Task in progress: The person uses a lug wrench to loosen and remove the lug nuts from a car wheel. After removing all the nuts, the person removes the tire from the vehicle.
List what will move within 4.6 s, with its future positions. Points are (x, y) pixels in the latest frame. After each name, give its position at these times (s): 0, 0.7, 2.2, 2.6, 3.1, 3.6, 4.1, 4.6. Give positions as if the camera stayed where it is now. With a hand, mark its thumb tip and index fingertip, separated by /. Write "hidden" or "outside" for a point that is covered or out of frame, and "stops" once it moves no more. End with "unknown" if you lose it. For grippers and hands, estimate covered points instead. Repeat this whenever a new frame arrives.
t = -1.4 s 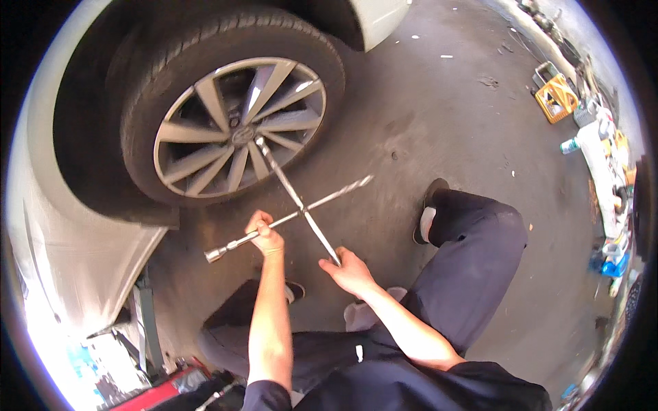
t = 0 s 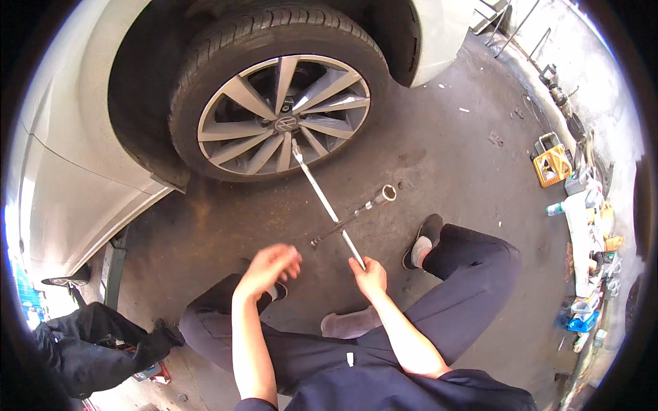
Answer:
chrome cross lug wrench: (340, 225) (337, 253) (344, 206) (329, 200) (316, 195) (332, 234) (345, 260) (317, 201)
silver lug bolt: (294, 143) (194, 211) hidden hidden hidden hidden hidden hidden
left hand: (292, 249)/(296, 260) (199, 221)/(197, 225) (250, 333)/(248, 331) (253, 333)/(251, 331) (193, 323)/(193, 320) (266, 229)/(254, 225) (308, 210)/(306, 206) (272, 174)/(284, 184)
right hand: (352, 260)/(360, 271) (360, 277)/(371, 283) (360, 246)/(362, 264) (344, 239)/(347, 260) (335, 233)/(342, 261) (323, 243)/(329, 260) (328, 258)/(319, 251) (342, 285)/(357, 303)

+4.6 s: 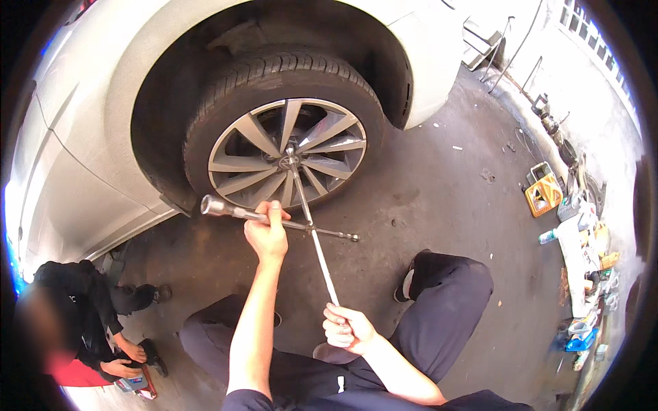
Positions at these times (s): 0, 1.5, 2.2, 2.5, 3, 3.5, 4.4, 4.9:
left hand: (274, 202)/(284, 213) (339, 281)/(339, 291) (263, 243)/(272, 259) (287, 253)/(293, 265) (245, 221)/(256, 224) (328, 256)/(325, 253) (295, 262)/(306, 270) (260, 209)/(263, 217)
right hand: (331, 306)/(345, 322) (335, 304)/(342, 320) (318, 310)/(324, 321) (320, 309)/(322, 321) (323, 307)/(333, 322) (346, 301)/(349, 315) (310, 313)/(315, 326) (313, 306)/(319, 318)

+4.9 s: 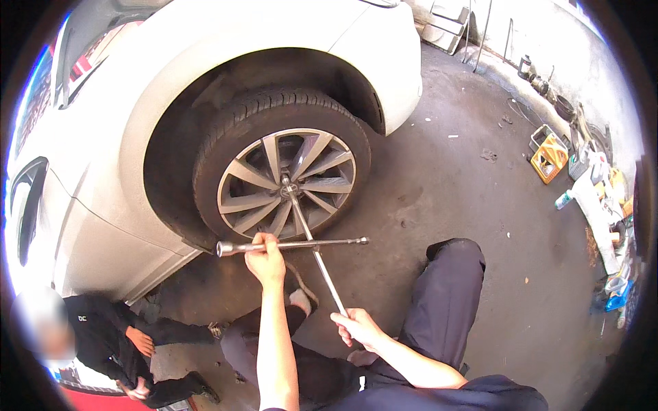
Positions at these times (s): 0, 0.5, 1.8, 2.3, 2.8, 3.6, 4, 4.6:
left hand: (269, 236)/(274, 243) (275, 269)/(309, 267) (254, 253)/(275, 252) (319, 259)/(327, 263) (265, 239)/(277, 245) (318, 230)/(308, 222) (259, 250)/(278, 251) (336, 261)/(340, 260)
right hand: (332, 316)/(339, 326) (339, 317)/(345, 327) (339, 313)/(338, 321) (331, 321)/(329, 326) (329, 324)/(328, 328) (346, 312)/(344, 320) stops

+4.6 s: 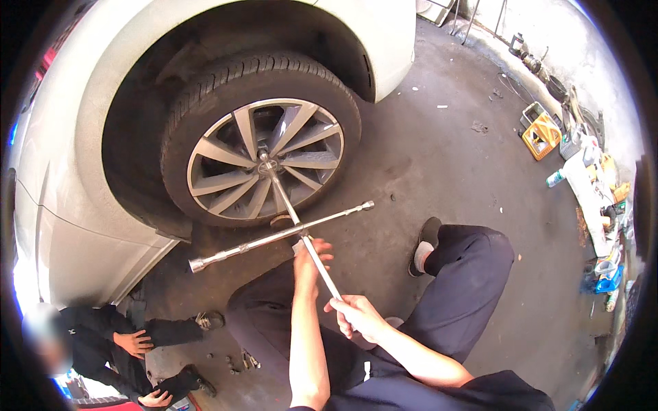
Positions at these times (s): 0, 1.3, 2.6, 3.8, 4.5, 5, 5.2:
chrome cross lug wrench: (301, 228) (295, 236) (299, 233) (327, 252) (333, 275) (341, 274) (340, 277)
car wheel with black tire and silver rim: (261, 145) (261, 145) (261, 145) (266, 156) (287, 176) (286, 187) (286, 192)
left hand: (321, 243)/(325, 241) (325, 232)/(353, 227) (259, 240)/(258, 241) (325, 258)/(338, 255) (344, 272)/(343, 277) (355, 271)/(355, 279) (351, 272)/(351, 280)
right hand: (333, 302)/(328, 312) (323, 306)/(316, 317) (327, 302)/(327, 311) (347, 305)/(350, 314) (343, 310)/(346, 320) (352, 306)/(358, 314) (349, 307)/(356, 315)

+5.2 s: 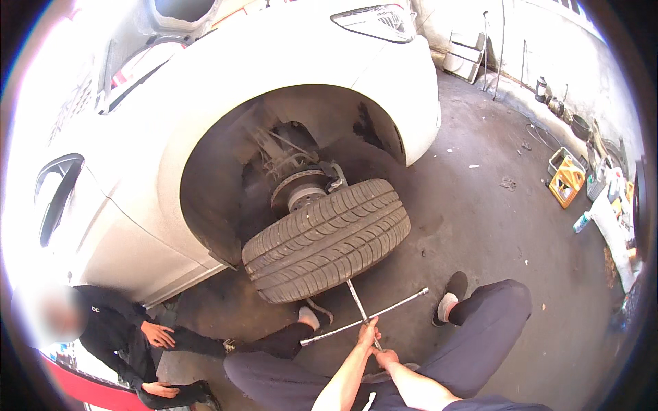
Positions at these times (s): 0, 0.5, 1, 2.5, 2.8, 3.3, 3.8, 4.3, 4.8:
chrome cross lug wrench: (366, 320) (357, 319) (374, 324) (420, 340) (414, 349) (410, 347) (426, 327) (423, 320) (423, 320)
car wheel with black tire and silver rim: (327, 240) (305, 247) (326, 253) (350, 251) (342, 254) (341, 247) (344, 242) (335, 243) (328, 238)
left hand: (376, 315)/(376, 323) (384, 324)/(377, 326) (292, 216)/(292, 233) (343, 228)/(319, 197) (321, 224)/(306, 193) (322, 217)/(306, 190) (311, 207)/(298, 181) (301, 203)/(289, 174) (308, 201)/(292, 175)
right hand: (370, 347)/(376, 356) (377, 345)/(385, 353) (382, 347)/(389, 354) (419, 357)/(424, 358) (420, 367)/(426, 370) (419, 363)/(427, 366) (436, 347)/(446, 344) (389, 310)/(395, 305) (378, 311)/(386, 307)

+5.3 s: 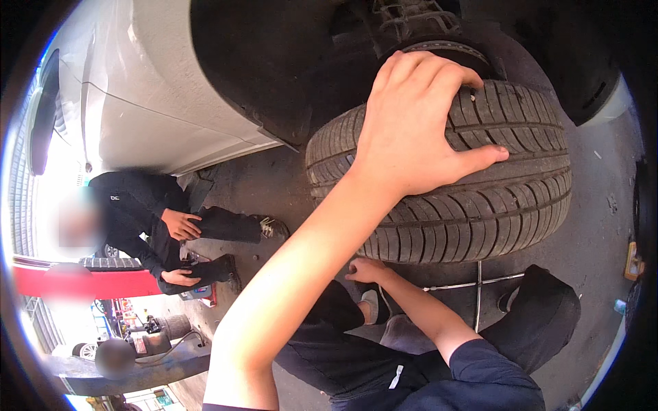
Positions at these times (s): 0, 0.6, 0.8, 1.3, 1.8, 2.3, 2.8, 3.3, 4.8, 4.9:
car wheel with black tire and silver rim: (442, 173) (433, 176) (437, 169) (377, 189) (332, 215) (312, 224) (349, 215) (326, 278) (280, 374) (281, 374)
left hand: (488, 150)/(471, 89) (444, 188)/(420, 119) (415, 185)/(386, 112) (269, 220)/(247, 169) (225, 240)/(215, 209) (276, 268)/(221, 233) (264, 314)/(223, 281) (263, 371)/(253, 351) outside outside/(231, 410)
right hand: (348, 277)/(355, 272) (547, 214)/(539, 207) (578, 206)/(570, 197) (522, 154)/(519, 132) (355, 208)/(369, 162) (288, 259)/(281, 168) (427, 132)/(410, 132) (345, 166)/(345, 166) (501, 194)/(490, 184) (514, 191)/(502, 182)

